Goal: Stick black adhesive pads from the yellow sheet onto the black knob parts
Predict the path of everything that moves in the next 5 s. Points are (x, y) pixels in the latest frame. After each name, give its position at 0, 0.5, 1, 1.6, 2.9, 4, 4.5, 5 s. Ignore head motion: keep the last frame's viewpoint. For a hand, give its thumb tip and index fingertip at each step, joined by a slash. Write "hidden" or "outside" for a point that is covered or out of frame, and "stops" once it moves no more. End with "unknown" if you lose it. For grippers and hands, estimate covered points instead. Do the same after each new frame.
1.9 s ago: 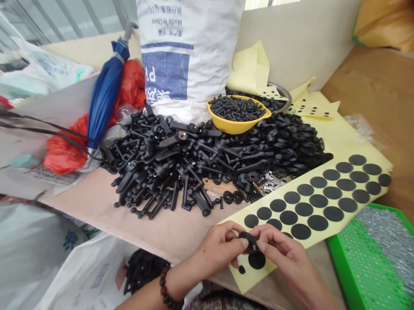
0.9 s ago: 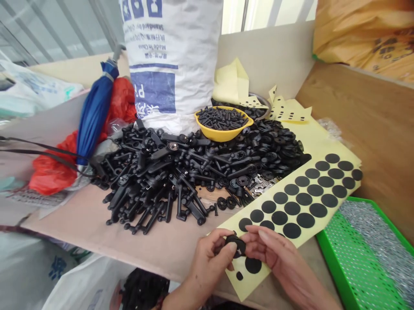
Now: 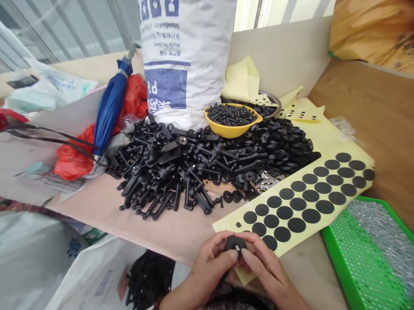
black crank knob part: (231, 246) (223, 259) hidden hidden hidden hidden hidden hidden
black crank knob part: (202, 203) (202, 203) (202, 203) (202, 203) (194, 202) (244, 239) (242, 241) (243, 242)
round black adhesive pad: (237, 246) (230, 257) hidden hidden hidden hidden hidden hidden
round black adhesive pad: hidden (247, 238) (247, 238) (248, 238) (247, 240) (257, 237) (253, 239) (252, 239)
left hand: (243, 252)/(242, 239) (235, 270)/(236, 253) (214, 262)/(221, 251) (250, 255)/(247, 245) (205, 218)/(203, 210) (244, 247)/(254, 235) (243, 241)/(259, 240) (240, 243)/(258, 241)
right hand: (243, 247)/(231, 240) (239, 255)/(225, 256) (256, 236)/(249, 235) (257, 235)/(252, 237) (258, 237)/(261, 249) (265, 233)/(272, 247) (261, 235)/(268, 247) (260, 236)/(267, 249)

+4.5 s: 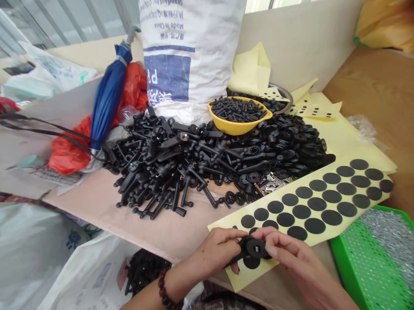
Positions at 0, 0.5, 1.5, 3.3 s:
yellow sheet of black pads: (310, 209) (310, 209) (310, 209) (285, 232)
round black adhesive pad: (252, 261) (252, 261) (252, 261) (254, 270)
left hand: (244, 249)/(261, 247) (241, 250)/(260, 248) (249, 250)/(251, 243) (258, 301)/(250, 280)
right hand: (265, 243)/(271, 257) (263, 244)/(270, 258) (261, 248)/(268, 261) (265, 274)/(259, 270)

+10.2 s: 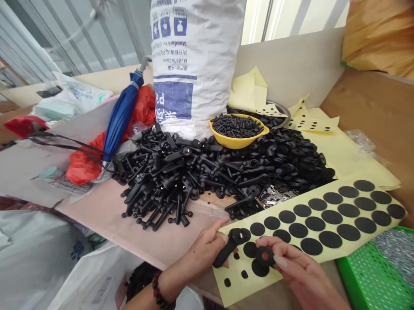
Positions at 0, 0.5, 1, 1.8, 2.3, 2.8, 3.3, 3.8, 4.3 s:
black crank knob part: (230, 245) (241, 250) (243, 250) (242, 249) (245, 251) (245, 253) (240, 257) (234, 255) (232, 257)
round black adhesive pad: (265, 256) (257, 255) (255, 252) (252, 251) (252, 253) (253, 256) (251, 259) (245, 253) (242, 256)
left hand: (233, 237)/(230, 221) (236, 262)/(248, 243) (238, 255)/(252, 247) (241, 247)/(252, 249) (241, 248)/(251, 249) (245, 255)/(251, 250) (244, 262)/(251, 256) (240, 259)/(241, 242) (242, 263)/(241, 243)
right hand: (273, 252)/(279, 266) (265, 251)/(272, 267) (260, 249)/(270, 265) (257, 248)/(268, 264) (257, 251)/(266, 265) (257, 253)/(265, 267) (256, 257)/(262, 271) (265, 255)/(255, 253) (262, 255)/(253, 260)

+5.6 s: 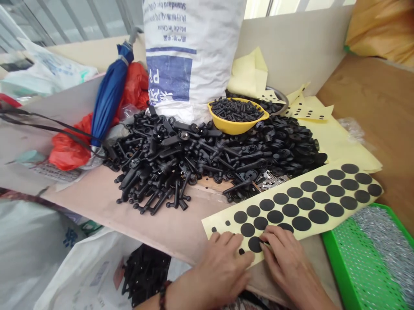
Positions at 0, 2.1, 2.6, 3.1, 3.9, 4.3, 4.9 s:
yellow sheet of black pads: (298, 208) (306, 203) stops
black crank knob part: hidden hidden (229, 213) (223, 207) (251, 234) stops
round black adhesive pad: (256, 245) hidden hidden (269, 242) (266, 235) (261, 237) (259, 237)
left hand: (246, 269)/(246, 258) (182, 184)/(186, 173) (218, 217)/(235, 208) (225, 213)/(230, 206) (253, 241)/(259, 232) (247, 241)/(258, 232) (244, 244)/(258, 232)

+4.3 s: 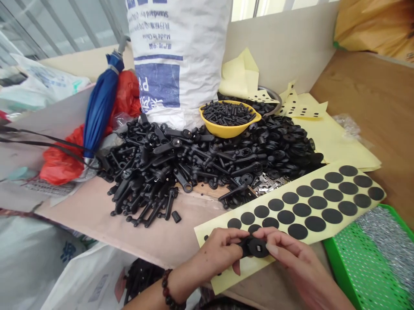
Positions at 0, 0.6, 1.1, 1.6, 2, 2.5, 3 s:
round black adhesive pad: (258, 248) (256, 248) (256, 248) (256, 249) (251, 249) (254, 250) (250, 252)
left hand: (244, 252)/(256, 241) (242, 256)/(256, 241) (243, 252)/(255, 241) (252, 252)/(257, 244) (244, 256)/(251, 244) (249, 250)/(254, 250) (256, 253)/(257, 248)
right hand: (265, 241)/(274, 257) (263, 242)/(271, 257) (263, 244)/(270, 257) (263, 245)/(270, 258) (259, 248)/(266, 259) (263, 248)/(260, 257) (256, 248)/(242, 236)

